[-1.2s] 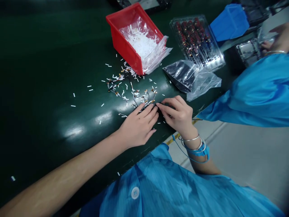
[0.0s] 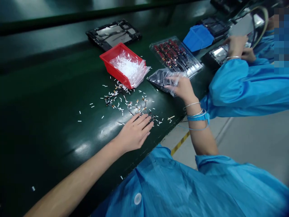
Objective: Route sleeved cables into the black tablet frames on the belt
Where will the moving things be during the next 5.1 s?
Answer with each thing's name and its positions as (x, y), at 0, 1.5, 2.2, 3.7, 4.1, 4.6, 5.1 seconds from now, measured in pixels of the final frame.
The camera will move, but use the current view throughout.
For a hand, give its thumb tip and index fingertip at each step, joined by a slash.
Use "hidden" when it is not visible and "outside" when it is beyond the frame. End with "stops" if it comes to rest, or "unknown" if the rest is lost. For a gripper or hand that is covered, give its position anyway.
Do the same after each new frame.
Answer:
left hand: (150, 132)/(153, 124) (148, 130)/(149, 121) (147, 127)/(148, 123) (144, 129)/(146, 127) (147, 132)/(148, 126) (148, 131)/(149, 124) (149, 132)/(150, 125)
right hand: (164, 87)/(165, 79) (155, 105)/(153, 104) (161, 109)/(158, 110) (149, 113)/(148, 115) (149, 117)/(145, 117) (155, 118)/(149, 117) (158, 110)/(154, 110)

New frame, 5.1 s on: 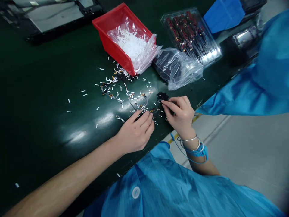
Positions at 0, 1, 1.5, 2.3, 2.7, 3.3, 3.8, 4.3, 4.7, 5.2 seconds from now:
bunch of thin cables: (142, 110) (141, 110) (141, 110) (146, 114) (140, 115) (143, 117) (139, 116) stops
thin black sleeved cable: hidden hidden hidden hidden hidden hidden (149, 110) (132, 112) (109, 79) (99, 82)
left hand: (152, 130)/(154, 122) (152, 132)/(154, 124) (152, 132)/(153, 123) (144, 119)/(151, 117) (132, 108)/(141, 106) (144, 120)/(147, 113) (136, 105)/(150, 108) (144, 116)/(143, 125) (106, 83)/(103, 78) (108, 88)/(101, 55)
right hand: (164, 104)/(160, 103) (155, 114)/(153, 115) (159, 115)/(152, 114) (161, 119)/(159, 119) (150, 122)/(149, 124) (163, 96)/(163, 103) (180, 112)/(171, 118) (141, 118)/(131, 118) (136, 33)/(122, 39) (102, 79)/(94, 82)

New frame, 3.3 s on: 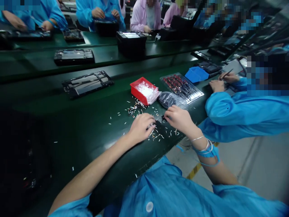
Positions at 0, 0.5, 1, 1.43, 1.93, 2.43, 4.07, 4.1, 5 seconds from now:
black tablet frame: (87, 83) (87, 83) (87, 83) (87, 83) (87, 83) (87, 83) (83, 91) (85, 95) (123, 143)
thin black sleeved cable: hidden (159, 119) (153, 116) (142, 105) (138, 106) (138, 104) (147, 101) (146, 103) (101, 149)
left hand: (156, 127)/(157, 124) (152, 117)/(159, 121) (157, 117)/(157, 123) (141, 106)/(138, 105) (140, 109)/(138, 97) (141, 105)/(136, 95) (83, 98)/(86, 99) (83, 98)/(86, 99) (94, 174)/(97, 158)
right hand: (166, 116)/(166, 120) (171, 116)/(168, 119) (157, 117)/(152, 117) (153, 92)/(148, 93) (141, 105)/(137, 106) (144, 101)/(138, 102) (149, 102)/(147, 102) (149, 103)/(147, 103) (99, 145)/(102, 142)

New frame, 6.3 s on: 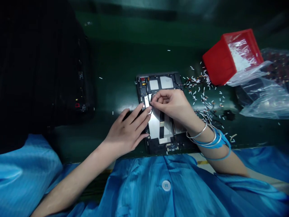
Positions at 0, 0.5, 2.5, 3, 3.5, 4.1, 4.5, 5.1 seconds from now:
thin black sleeved cable: hidden hidden hidden hidden hidden (221, 127) (252, 116) (254, 94)

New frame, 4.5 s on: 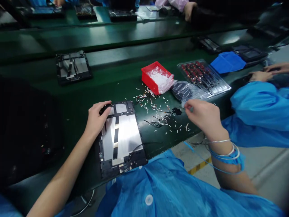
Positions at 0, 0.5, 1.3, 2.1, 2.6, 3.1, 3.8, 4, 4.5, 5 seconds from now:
thin black sleeved cable: (181, 110) (158, 100) (138, 102) (132, 102) (132, 103) (127, 106) (104, 142) (104, 144) (107, 142) (108, 141)
left hand: (111, 108)/(112, 102) (149, 107)/(153, 106) (138, 106)/(146, 105) (135, 104)/(136, 93) (135, 105)/(138, 86) (132, 110)/(133, 89) (101, 161)/(102, 149) (105, 163)/(107, 150) (107, 161)/(109, 149) (111, 162)/(112, 147)
right hand: (191, 108)/(187, 109) (166, 99)/(162, 102) (140, 99)/(139, 102) (135, 103)/(132, 105) (138, 99)/(137, 102) (137, 103)/(131, 103) (106, 134)/(109, 129) (108, 135)/(109, 132) (109, 134)/(114, 133) (111, 132)/(115, 131)

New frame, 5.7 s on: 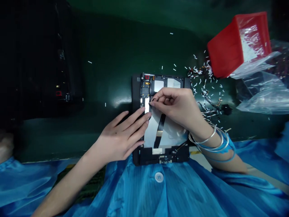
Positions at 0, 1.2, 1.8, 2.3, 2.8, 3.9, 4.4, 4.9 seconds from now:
black tablet frame: (161, 120) (161, 120) (161, 120) (161, 120) (161, 120) (160, 124) outside outside
thin black sleeved cable: (149, 110) (152, 104) (150, 107) (151, 114) hidden (144, 111) hidden hidden
left hand: (144, 140)/(148, 123) (152, 134)/(154, 116) (151, 133)/(154, 116) (129, 135)/(130, 121) (140, 147)/(130, 133) (139, 149)/(133, 131) outside outside
right hand: (151, 103)/(153, 105) (156, 98)/(155, 99) (163, 98)/(162, 100) (194, 126)/(193, 122) (146, 117)/(146, 120) (187, 138)/(179, 123) (247, 123)/(237, 123) (225, 120)/(220, 123)

